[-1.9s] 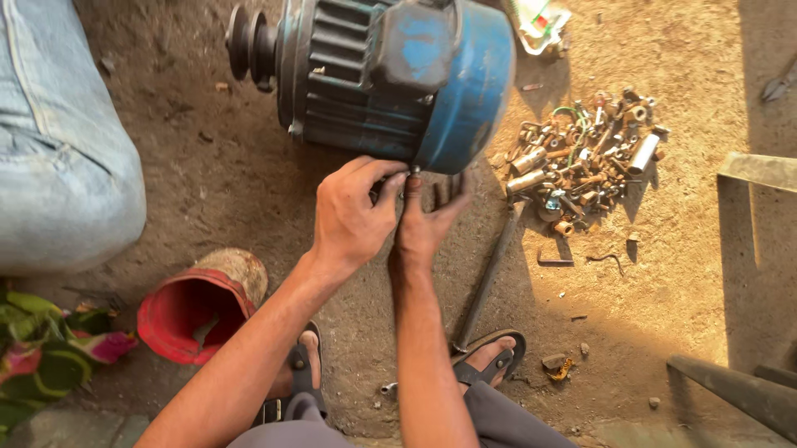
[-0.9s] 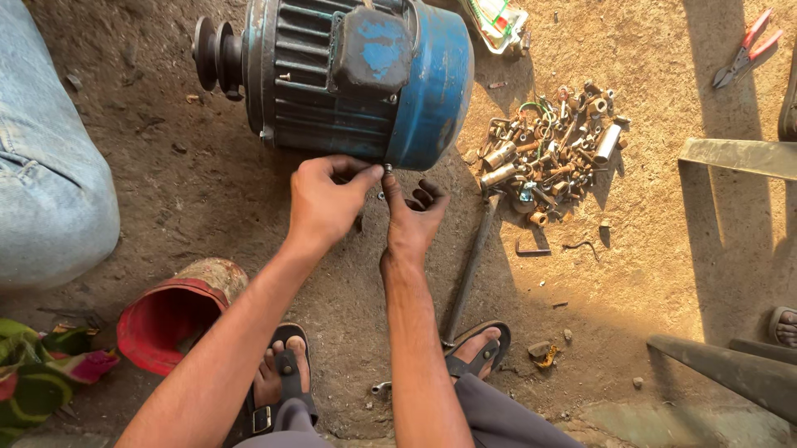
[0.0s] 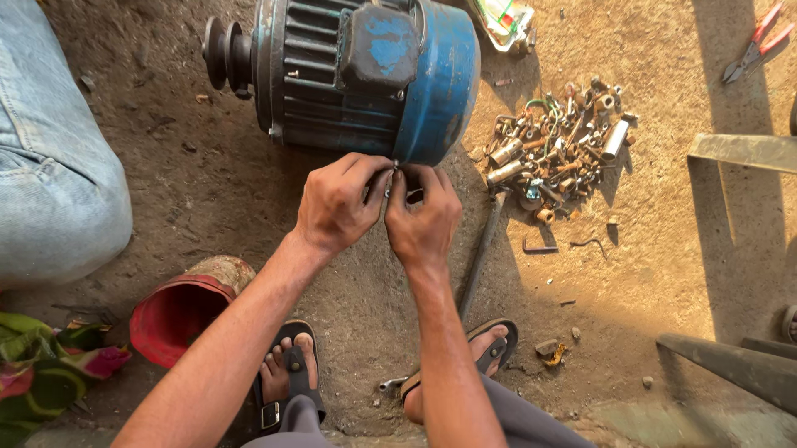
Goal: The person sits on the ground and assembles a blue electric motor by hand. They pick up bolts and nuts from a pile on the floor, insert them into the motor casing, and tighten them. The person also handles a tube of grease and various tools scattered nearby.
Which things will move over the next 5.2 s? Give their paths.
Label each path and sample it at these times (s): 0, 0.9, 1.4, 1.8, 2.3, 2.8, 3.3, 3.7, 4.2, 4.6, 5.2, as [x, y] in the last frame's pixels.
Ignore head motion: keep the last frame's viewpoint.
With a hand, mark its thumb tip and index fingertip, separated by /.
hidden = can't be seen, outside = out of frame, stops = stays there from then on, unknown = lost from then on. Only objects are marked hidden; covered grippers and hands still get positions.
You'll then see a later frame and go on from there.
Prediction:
blue and black electric motor: [346, 70] [346, 70] [346, 70] [351, 72] [358, 75] [352, 79] [349, 86] stops
short dark bolt: hidden [364, 221] [364, 221] [364, 221] [364, 221] [362, 218] [359, 222] [408, 223] [404, 208] hidden hidden
left hand: [387, 174]/[387, 161] [380, 174]/[386, 165] [389, 121]/[385, 117] unknown
right hand: [399, 174]/[401, 171] [397, 178]/[397, 174] [394, 174]/[399, 172] [404, 171]/[393, 174] [424, 168]/[404, 167] [340, 231]/[349, 231] [371, 216]/[372, 217] [419, 209]/[405, 217] [407, 211]/[400, 206] [419, 192]/[422, 188] [410, 181]/[414, 181]

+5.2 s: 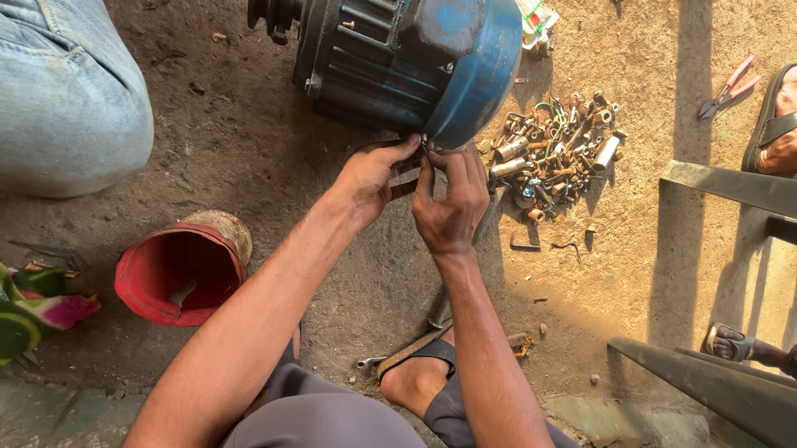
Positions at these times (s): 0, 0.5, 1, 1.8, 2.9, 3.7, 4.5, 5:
small silver screw: [426, 142] [424, 142] [424, 141] [422, 143] [426, 143] [432, 168] hidden hidden
left hand: [415, 138]/[421, 146] [414, 139]/[422, 146] [415, 141]/[423, 148] [415, 143]/[419, 158] [418, 144]/[417, 155] [419, 170]/[424, 167] [414, 182]/[419, 177] [420, 167]/[426, 170]
right hand: [426, 162]/[431, 161] [422, 162]/[429, 164] [419, 164]/[423, 167] [415, 157]/[415, 162] [423, 156]/[422, 162] [432, 178]/[433, 178] [420, 191]/[428, 172] [429, 191]/[436, 162]

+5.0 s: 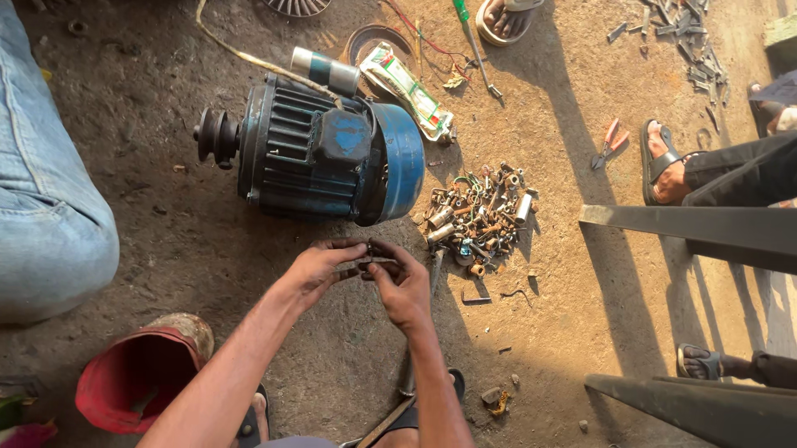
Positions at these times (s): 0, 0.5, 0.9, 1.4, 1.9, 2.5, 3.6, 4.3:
blue motor fan cover: [400, 162] [400, 162] [400, 162] [400, 162] [400, 162] [400, 162] [404, 175] [413, 175]
short dark bolt: [369, 253] [349, 249] hidden hidden hidden hidden hidden hidden
small silver washer: hidden [396, 235] [377, 241] [386, 227] [393, 227] [371, 232] hidden hidden
left hand: [361, 248]/[368, 249] [370, 239]/[361, 228] [357, 234]/[361, 231] [360, 233]/[365, 224] [357, 233]/[356, 226] [353, 233]/[352, 226] [342, 236]/[343, 229] [344, 238]/[350, 233]
right hand: [370, 267]/[373, 241] [397, 253]/[399, 228] [381, 264]/[382, 235] [392, 246]/[389, 221] [403, 244]/[396, 220] [380, 251]/[373, 228] [431, 151]/[433, 144] [433, 143]/[436, 132]

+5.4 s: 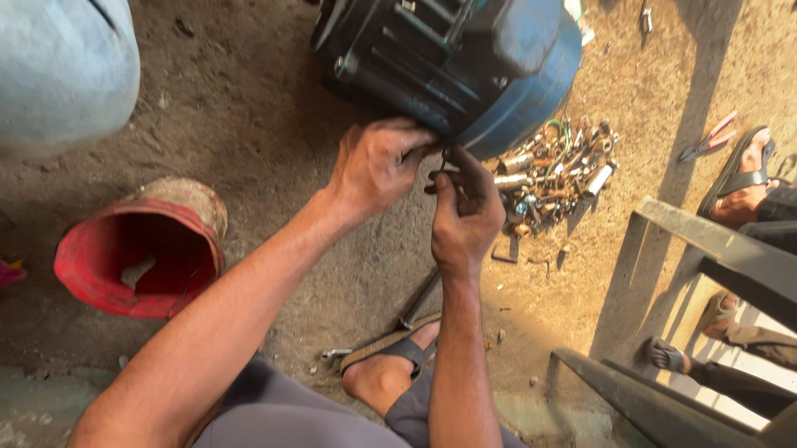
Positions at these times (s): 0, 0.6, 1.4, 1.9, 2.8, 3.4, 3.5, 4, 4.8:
small silver screw: [446, 153] [437, 169] [433, 167] [431, 167] [438, 161] [442, 159] [441, 158] [434, 147] hidden
left hand: [426, 146]/[438, 136] [419, 157]/[430, 145] [414, 157]/[428, 152] [416, 156]/[429, 148] [421, 159]/[424, 151] [401, 156]/[395, 151] [398, 155]/[392, 165] [452, 162]/[423, 169] [435, 184]/[440, 181]
right hand: [440, 178]/[458, 152] [429, 191]/[450, 166] [424, 192]/[438, 173] [421, 189]/[428, 183] [435, 170]/[431, 180] [444, 164]/[439, 170] [443, 165]/[438, 170] [441, 161]/[430, 156] [397, 157]/[393, 154]

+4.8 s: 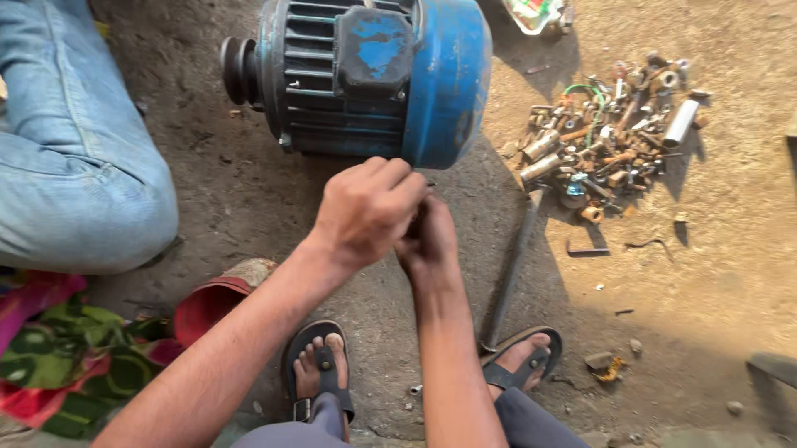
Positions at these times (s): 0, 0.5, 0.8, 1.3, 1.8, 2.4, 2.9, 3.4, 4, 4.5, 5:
thin dark hex key: [430, 184] [430, 183] [433, 185] [437, 187] [447, 191] hidden hidden hidden hidden hidden hidden
small silver screw: hidden hidden hidden [409, 170] [413, 164] [415, 164] [414, 165] [415, 162] [415, 164] [434, 162] [412, 165]
left hand: [413, 197]/[412, 193] [423, 190]/[431, 179] [434, 194]/[436, 190] [390, 175]/[392, 165] [385, 166]/[390, 168] [405, 167]/[408, 183] [403, 173]/[402, 180] [409, 168]/[408, 178] [394, 170]/[398, 161] [374, 180]/[382, 196] [385, 159]/[377, 166]
right hand: [419, 183]/[411, 183] [387, 183]/[408, 181] [385, 183]/[411, 179] [410, 179]/[399, 186] [424, 170]/[405, 179] [425, 175]/[414, 186] [426, 173]/[410, 194] [414, 195]/[424, 193] [410, 177]/[414, 182] [438, 173]/[428, 174] [423, 174]/[425, 171]

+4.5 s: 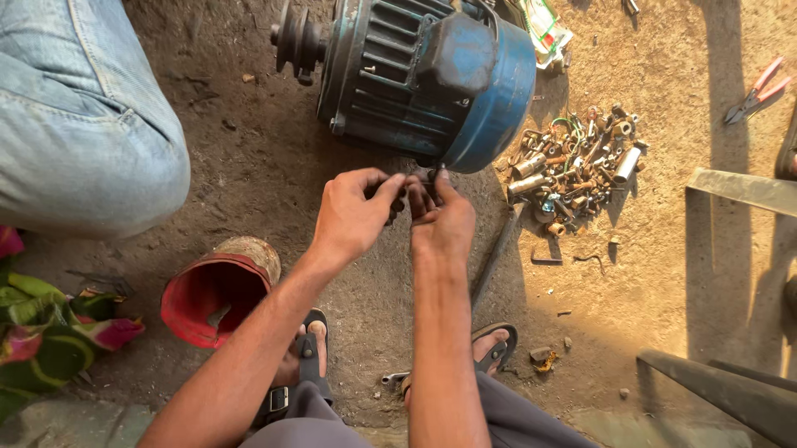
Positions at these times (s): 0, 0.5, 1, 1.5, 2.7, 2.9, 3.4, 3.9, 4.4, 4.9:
thin dark hex key: hidden hidden [506, 191] [463, 186] hidden hidden hidden hidden hidden hidden
left hand: [400, 176]/[400, 191] [428, 159]/[417, 164] [473, 193]/[474, 189] [448, 145]/[443, 146] [414, 159]/[409, 158] [413, 179]/[414, 200] [417, 177]/[412, 179] [444, 170]/[431, 162] [437, 162]/[447, 174] [432, 170]/[440, 184]
right hand: [445, 178]/[435, 177] [442, 177]/[439, 174] [435, 175]/[424, 176] [468, 202]/[480, 205] [431, 170]/[412, 166] [442, 176]/[434, 181] [440, 160]/[422, 159] [432, 166]/[414, 164] [476, 179]/[452, 163] [463, 169]/[457, 150]

